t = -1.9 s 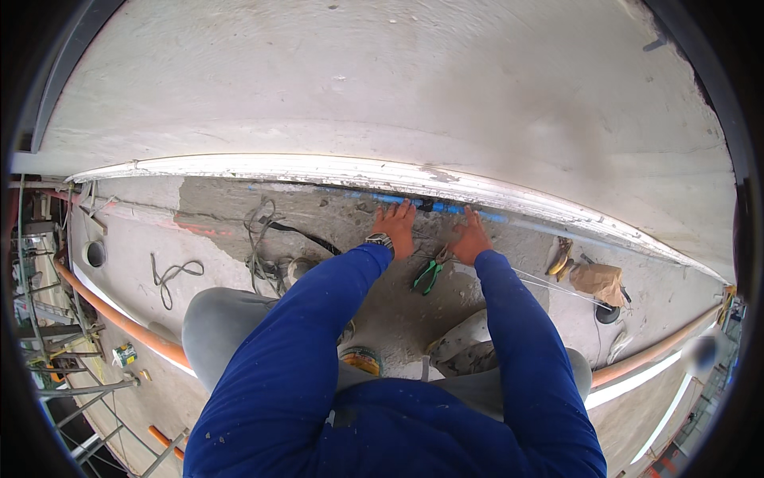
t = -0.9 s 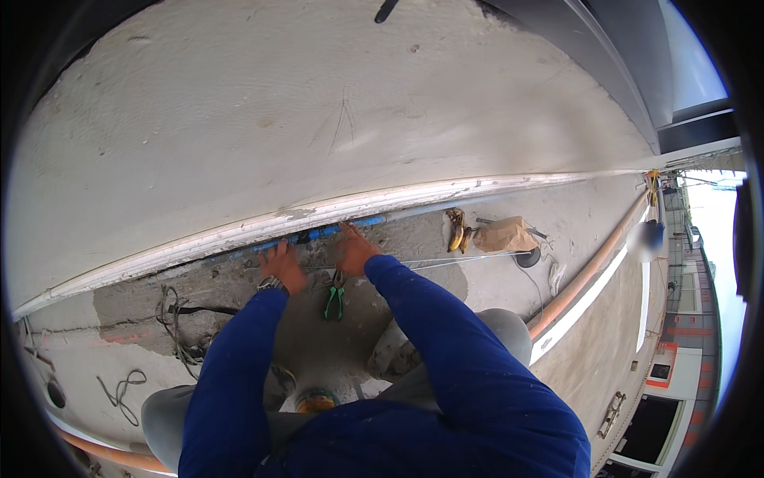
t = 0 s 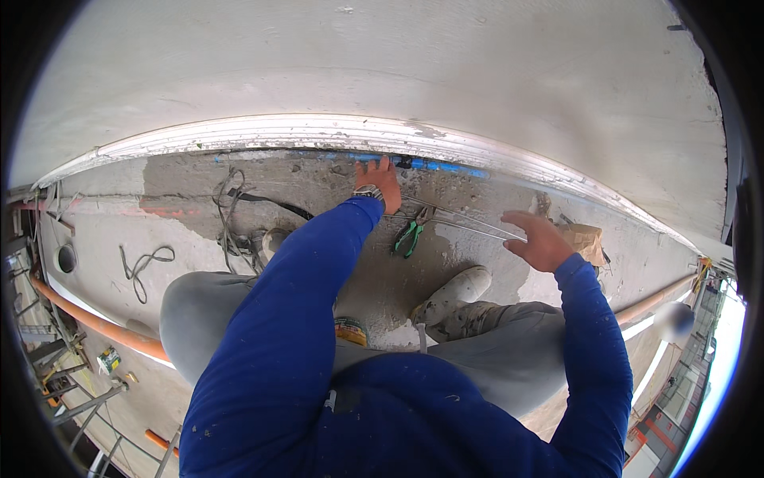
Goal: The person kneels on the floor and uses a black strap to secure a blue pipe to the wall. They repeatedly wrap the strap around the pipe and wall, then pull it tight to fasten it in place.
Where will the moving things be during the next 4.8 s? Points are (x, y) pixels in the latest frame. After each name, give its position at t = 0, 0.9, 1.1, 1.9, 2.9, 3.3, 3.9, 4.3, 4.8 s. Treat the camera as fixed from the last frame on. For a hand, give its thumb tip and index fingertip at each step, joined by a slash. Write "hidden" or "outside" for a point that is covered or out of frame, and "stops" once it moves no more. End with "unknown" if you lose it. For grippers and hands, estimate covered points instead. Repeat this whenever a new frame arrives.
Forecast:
right hand: (509, 243)/(507, 218) (544, 245)/(544, 224) stops

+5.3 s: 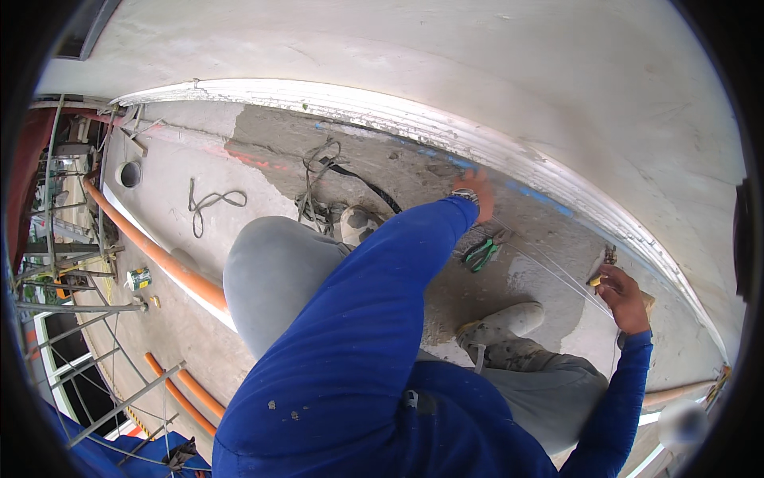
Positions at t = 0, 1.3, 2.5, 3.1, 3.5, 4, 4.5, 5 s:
left hand: (484, 207)/(482, 176) (479, 203)/(478, 175) (474, 204)/(477, 177) (473, 207)/(477, 178) (474, 209)/(478, 179) (473, 210)/(478, 178) (474, 210)/(480, 181) (358, 155)/(364, 139)
right hand: (602, 289)/(603, 268) (600, 289)/(601, 267) (583, 288)/(585, 266) (525, 234)/(538, 206) (517, 231)/(531, 205) (517, 231)/(529, 205) (517, 230)/(527, 207) (519, 232)/(527, 211)

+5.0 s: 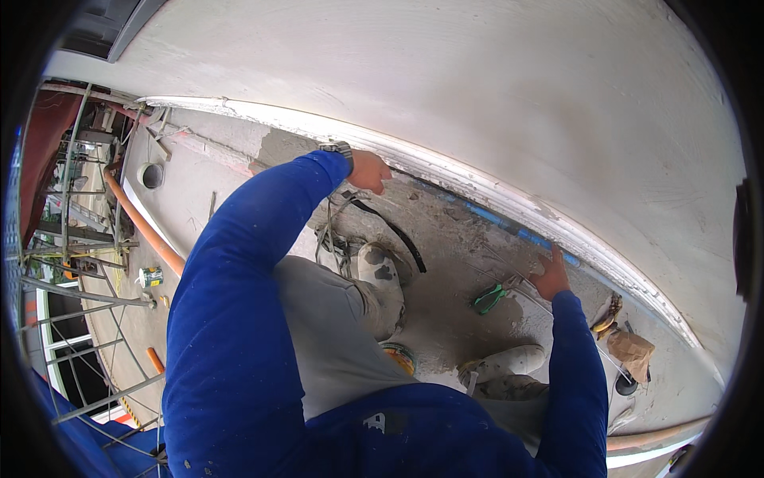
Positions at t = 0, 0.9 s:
left hand: (380, 196)/(387, 178) (340, 249)/(339, 233)

